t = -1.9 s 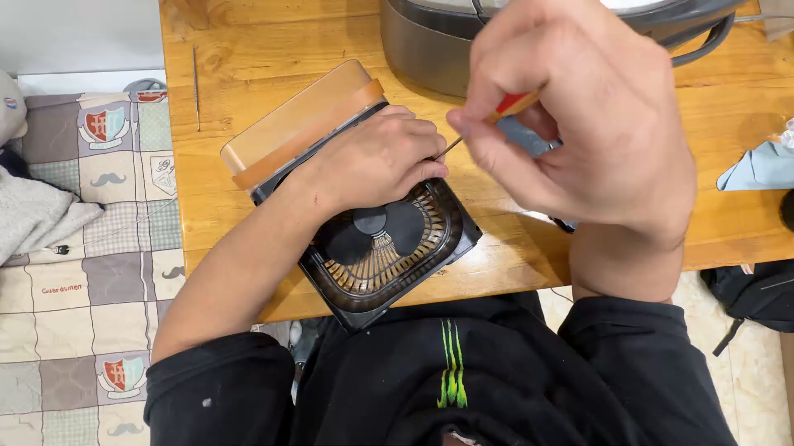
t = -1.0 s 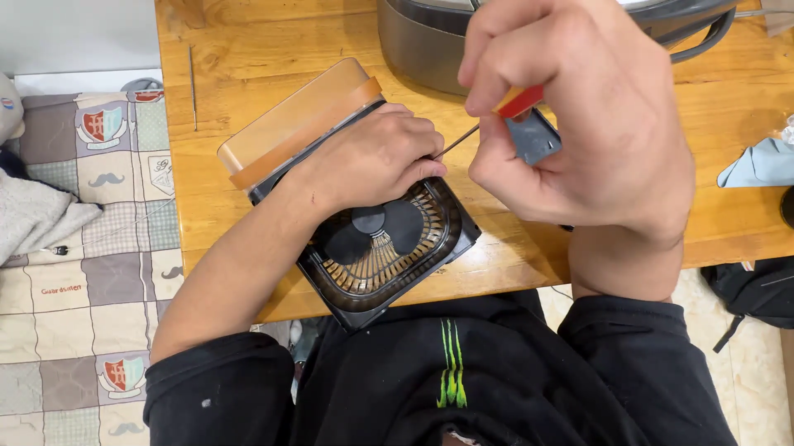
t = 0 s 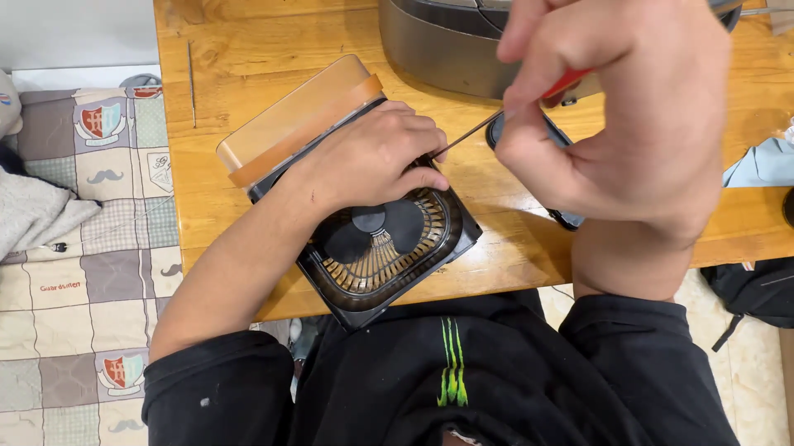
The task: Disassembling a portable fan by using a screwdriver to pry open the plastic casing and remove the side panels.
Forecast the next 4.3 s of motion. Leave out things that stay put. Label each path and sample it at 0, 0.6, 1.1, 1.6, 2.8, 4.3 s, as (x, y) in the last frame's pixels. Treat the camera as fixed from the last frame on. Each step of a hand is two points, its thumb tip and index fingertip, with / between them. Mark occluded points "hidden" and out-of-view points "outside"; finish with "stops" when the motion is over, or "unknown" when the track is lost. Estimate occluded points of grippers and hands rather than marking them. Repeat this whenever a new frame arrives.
black portable fan with orange strap: (351, 196) (349, 196) (350, 196) (351, 196) (334, 175) (334, 174)
red and yellow screwdriver: (527, 99) (588, 86) (687, 75) (676, 69) (617, 141) (531, 174)
left hand: (450, 185)/(429, 165) (447, 191)/(444, 150) (446, 191)/(446, 147) (447, 193)/(448, 146) (483, 234)/(466, 188) (482, 224)/(466, 187)
right hand: (532, 110)/(528, 113) (611, 64)/(634, 77) (708, 54)/(749, 85) (682, 49)/(710, 71) (644, 138)/(678, 125) (546, 138)/(534, 177)

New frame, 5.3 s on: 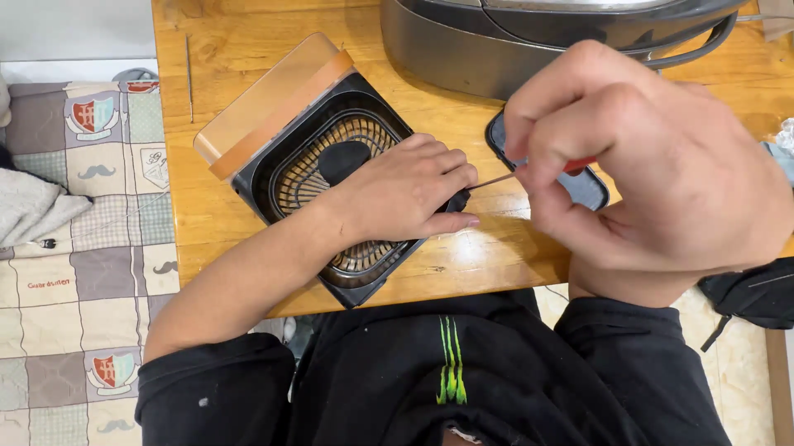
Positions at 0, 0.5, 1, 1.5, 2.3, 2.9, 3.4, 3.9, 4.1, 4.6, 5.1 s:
red and yellow screwdriver: (546, 168) (540, 167) (539, 170) (552, 166) (561, 158) (557, 157) (560, 153) (558, 163) (553, 158) (556, 162) (547, 170)
left hand: (478, 224)/(468, 185) (479, 224)/(466, 187) (478, 224)/(466, 186) (481, 196)/(468, 188) (478, 190)/(454, 191) (475, 192)/(451, 194) (476, 192)/(453, 192) (476, 193)/(456, 194) (475, 194)/(451, 193) (475, 196)/(459, 191) (474, 195)/(450, 193)
right hand: (532, 158)/(541, 169) (536, 149)/(536, 173) (537, 136)/(549, 179) (528, 144)/(532, 169) (593, 171)/(640, 116) (603, 162)/(574, 142) (562, 171)/(613, 121) (617, 173)/(583, 149) (593, 176)/(591, 131) (606, 168)/(571, 142) (531, 161)/(571, 176)

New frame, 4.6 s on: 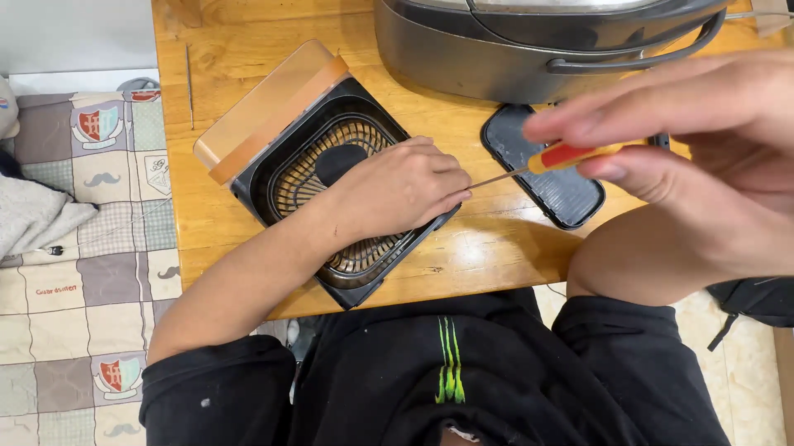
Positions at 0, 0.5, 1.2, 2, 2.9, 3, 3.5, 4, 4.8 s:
red and yellow screwdriver: (546, 161) (535, 169) (524, 171) (531, 174) (551, 174) (552, 175) (533, 176) (538, 174) (537, 167)
right hand: (594, 166)/(559, 141) (520, 161)/(558, 175) (529, 137)/(531, 171) (544, 147)/(527, 169) (546, 174)/(542, 167) (509, 162)/(541, 169) (506, 163)/(547, 178) (503, 176)/(540, 185) (532, 178)/(530, 192)

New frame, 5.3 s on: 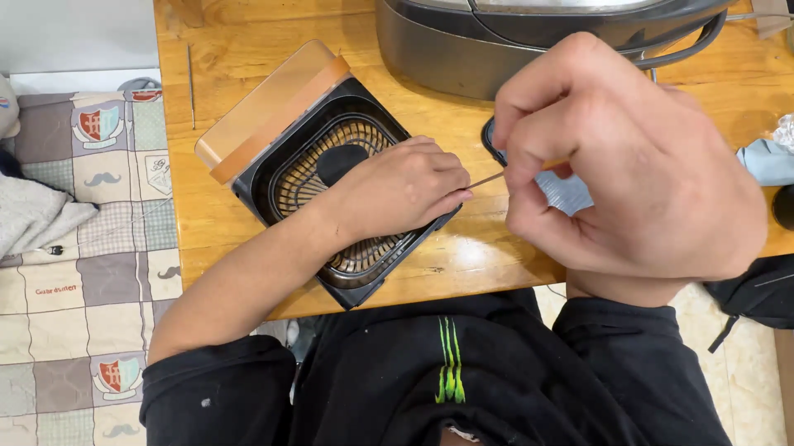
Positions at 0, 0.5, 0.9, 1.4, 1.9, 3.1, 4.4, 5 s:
red and yellow screwdriver: (536, 166) (527, 172) (528, 170) (526, 173) (542, 167) (583, 162) (527, 181) (525, 177)
left hand: (474, 197)/(451, 193) (475, 202)/(451, 195) (477, 210)/(447, 195) (477, 210)/(453, 193) (477, 216)/(460, 190) (475, 223)/(468, 183) (478, 220)/(459, 191) (477, 220)/(454, 195)
right hand: (534, 161)/(525, 171) (514, 152)/(520, 171) (539, 163)/(526, 174) (512, 156)/(525, 170) (544, 168)/(541, 191) (566, 177)/(637, 195) (512, 156)/(531, 186) (539, 149)/(532, 183)

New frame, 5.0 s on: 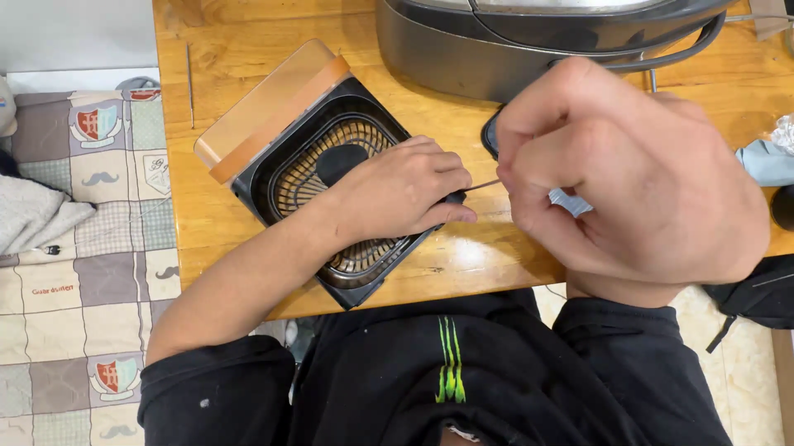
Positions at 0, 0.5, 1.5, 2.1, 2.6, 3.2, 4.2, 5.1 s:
red and yellow screwdriver: (526, 177) (528, 176) (525, 184) (522, 184) (523, 185) (525, 175) (647, 154) (648, 108)
left hand: (477, 220)/(454, 194) (477, 220)/(455, 193) (478, 218)/(456, 192) (477, 220)/(458, 191) (478, 220)/(457, 192) (476, 220)/(457, 191) (475, 223)/(476, 168) (455, 208)/(453, 161)
right hand: (540, 149)/(533, 182) (550, 173)/(538, 194) (533, 164)/(531, 191) (531, 154)/(531, 184) (533, 164)/(534, 191) (533, 177)/(526, 184) (647, 172)/(736, 157) (644, 99)/(671, 102)

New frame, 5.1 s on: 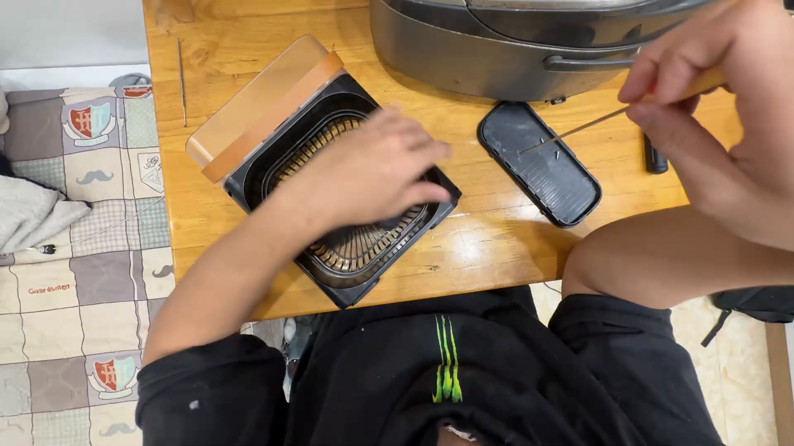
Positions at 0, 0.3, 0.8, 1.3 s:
black portable fan with orange strap: (325, 172) (321, 173) (323, 208) (368, 226)
red and yellow screwdriver: (645, 103) (660, 97) (709, 97) (676, 68)
left hand: (451, 205)/(450, 158) (378, 119)/(358, 108) (283, 136)/(274, 112) (307, 220)/(338, 137)
right hand: (642, 94)/(668, 96) (664, 90)/(702, 80) (718, 74)/(714, 69) (684, 28)/(681, 56)

